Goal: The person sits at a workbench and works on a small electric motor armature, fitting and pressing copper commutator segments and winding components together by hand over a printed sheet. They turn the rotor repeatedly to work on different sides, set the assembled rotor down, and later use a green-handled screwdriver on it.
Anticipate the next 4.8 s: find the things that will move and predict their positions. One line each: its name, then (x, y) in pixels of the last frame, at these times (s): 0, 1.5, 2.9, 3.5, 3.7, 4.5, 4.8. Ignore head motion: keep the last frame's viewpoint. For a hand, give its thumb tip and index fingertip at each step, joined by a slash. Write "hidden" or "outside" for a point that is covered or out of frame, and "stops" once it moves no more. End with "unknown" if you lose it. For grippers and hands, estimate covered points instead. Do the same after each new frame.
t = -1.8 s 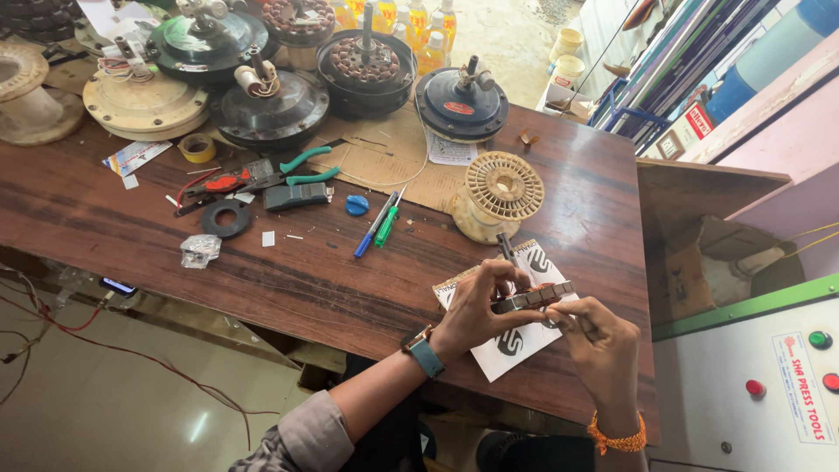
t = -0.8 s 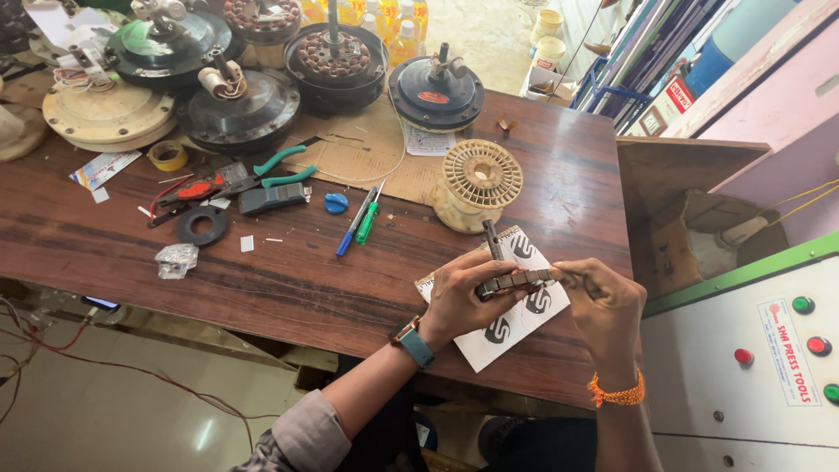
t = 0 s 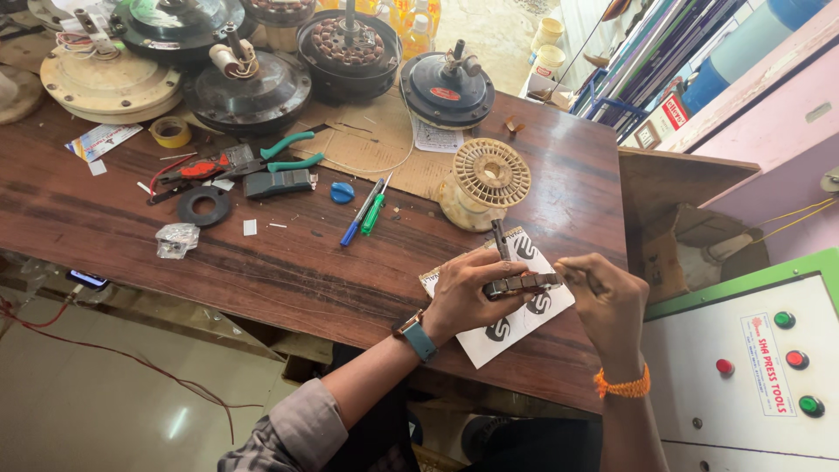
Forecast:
copper-wound motor armature with shaft: (520, 283) (510, 281) (529, 294) (524, 288) (516, 288) (526, 293) (525, 300)
left hand: (529, 298)/(527, 269) (529, 297)/(508, 262) (532, 312)/(540, 288) (531, 312)/(513, 258) (512, 317)/(529, 260) (535, 318)/(538, 270) (538, 321)/(531, 289)
right hand: (562, 265)/(562, 258) (536, 275)/(537, 267) (572, 285)/(572, 277) (544, 260)/(542, 253) (530, 256)/(542, 252) (548, 256)/(563, 258) (543, 281)/(545, 275)

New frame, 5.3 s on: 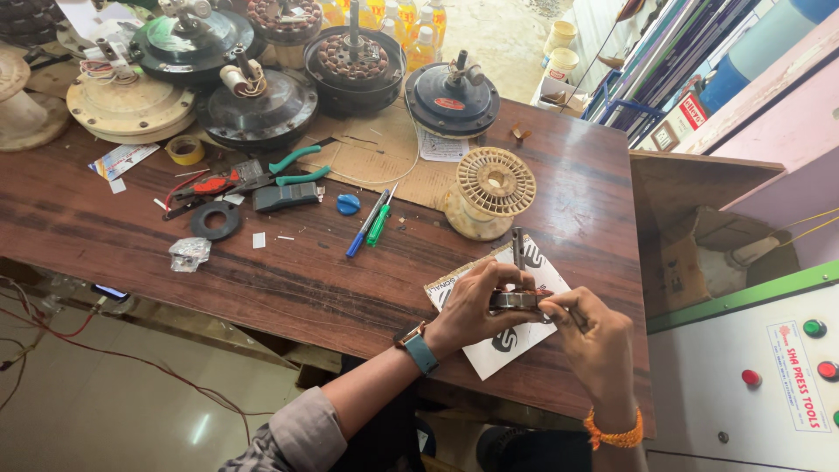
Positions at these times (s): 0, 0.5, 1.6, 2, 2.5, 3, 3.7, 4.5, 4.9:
left hand: (534, 323)/(519, 278) (531, 316)/(536, 279) (531, 322)/(535, 288) (530, 331)/(535, 291) (512, 345)/(543, 293) (524, 312)/(527, 289) (526, 293)/(525, 273) (533, 305)/(532, 279) (529, 318)/(537, 286)
right hand: (542, 305)/(547, 300) (537, 308)/(536, 305) (584, 300)/(582, 300) (548, 273)/(550, 269) (532, 271)/(543, 263) (542, 292)/(547, 286) (533, 316)/(531, 306) (601, 294)/(604, 292) (578, 262)/(578, 257)

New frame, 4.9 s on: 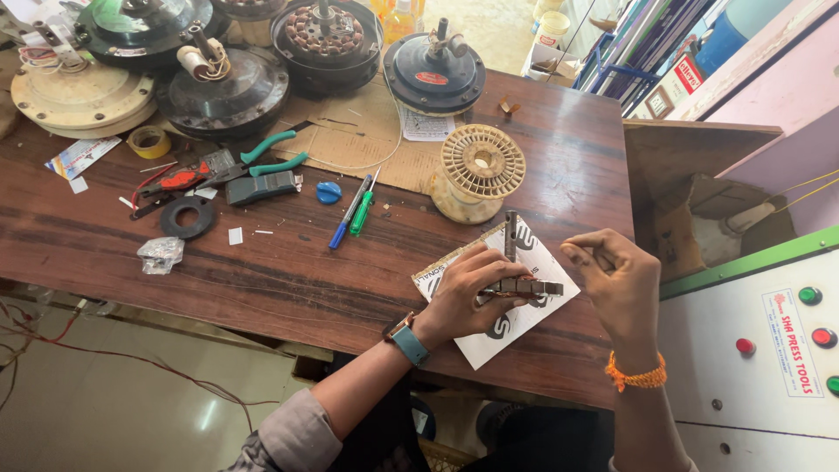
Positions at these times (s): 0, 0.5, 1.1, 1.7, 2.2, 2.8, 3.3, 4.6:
copper-wound motor armature with shaft: (522, 287) (532, 316) (517, 295) (520, 273) (519, 270) (516, 267) (517, 278) (532, 301)
left hand: (519, 307)/(526, 275) (533, 362)/(538, 275) (508, 326)/(523, 283) (515, 291)/(520, 262) (517, 284)/(520, 258) (510, 261)/(513, 233) (512, 288)/(526, 256) (553, 344)/(581, 279)
right hand: (569, 248)/(568, 242) (542, 257)/(548, 252) (531, 236)/(540, 232) (540, 300)/(539, 293) (533, 290)/(533, 275) (517, 320)/(512, 312) (615, 372)/(609, 344) (541, 383)/(529, 362)

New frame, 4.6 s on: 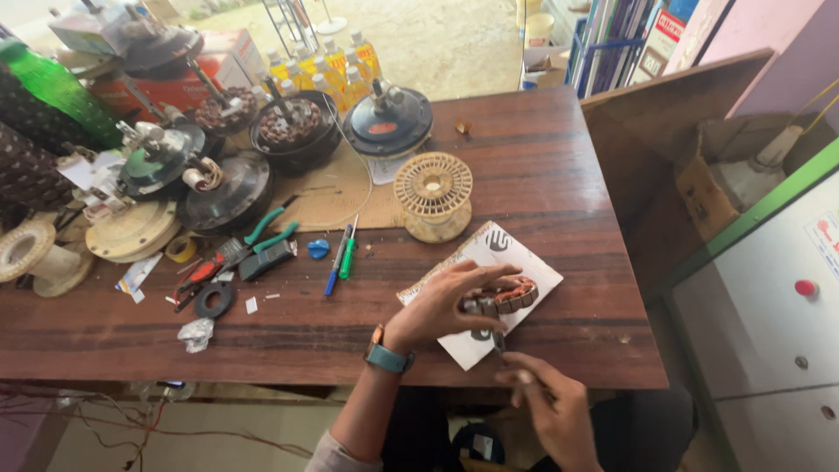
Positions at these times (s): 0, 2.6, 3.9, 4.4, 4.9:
left hand: (501, 330)/(513, 264) (399, 346)/(392, 345) (407, 284)/(408, 284) (411, 303)/(413, 302) (407, 344)/(408, 335)
right hand: (522, 371)/(509, 354) (502, 417)/(493, 411) unknown

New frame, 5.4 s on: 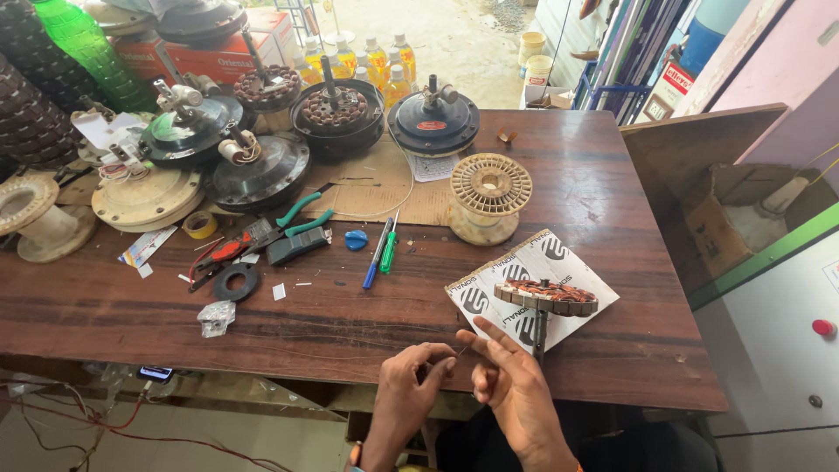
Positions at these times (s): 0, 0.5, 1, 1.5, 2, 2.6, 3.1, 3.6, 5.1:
copper-wound motor armature with shaft: (545, 299) (545, 299) (545, 299) (545, 299) (562, 301) (563, 298) (558, 298) (553, 297) (541, 293)
left hand: (453, 361)/(453, 352) (484, 307)/(489, 280) (497, 331)/(506, 324) (486, 315)/(486, 307) (465, 273)/(467, 267) (503, 184)/(499, 175) (443, 251)/(444, 245) (479, 360)/(484, 364) (486, 402)/(499, 383)
right hand: (493, 343)/(475, 323) (502, 353)/(485, 344) (503, 369)/(487, 363) (546, 320)/(558, 285) (581, 323)/(593, 296) (584, 325)/(595, 293) (577, 323)/(586, 287) (572, 324)/(585, 285) (556, 340)/(550, 333)

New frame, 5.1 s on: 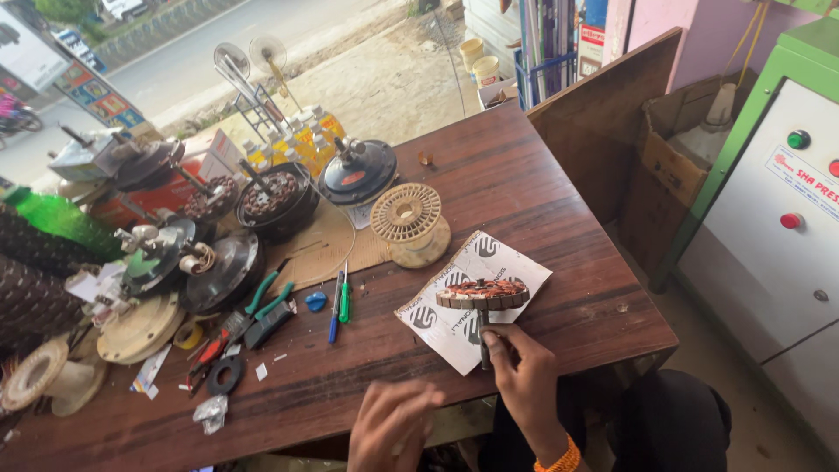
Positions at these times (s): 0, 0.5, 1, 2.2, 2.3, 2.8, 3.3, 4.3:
copper-wound motor armature with shaft: (482, 295) (490, 284) (475, 256) (487, 289) (485, 289) (458, 302) (470, 297) (470, 295)
green-handled screwdriver: (345, 294) (345, 294) (345, 294) (359, 291) (363, 289) (574, 282) (546, 318) (547, 322)
left hand: (432, 415)/(436, 395) (498, 303)/(500, 246) (479, 257)/(468, 229) (487, 306)/(492, 278) (485, 305)/(490, 279) (477, 319)/(485, 287) (483, 319)/(486, 286) (480, 315)/(484, 280)
right hand: (487, 337)/(486, 331) (487, 346)/(489, 337) (520, 338)/(520, 326) (370, 283)/(349, 286) (376, 279)/(353, 280) (573, 288)/(589, 264) (534, 322)/(547, 302) (534, 325)/(539, 310)

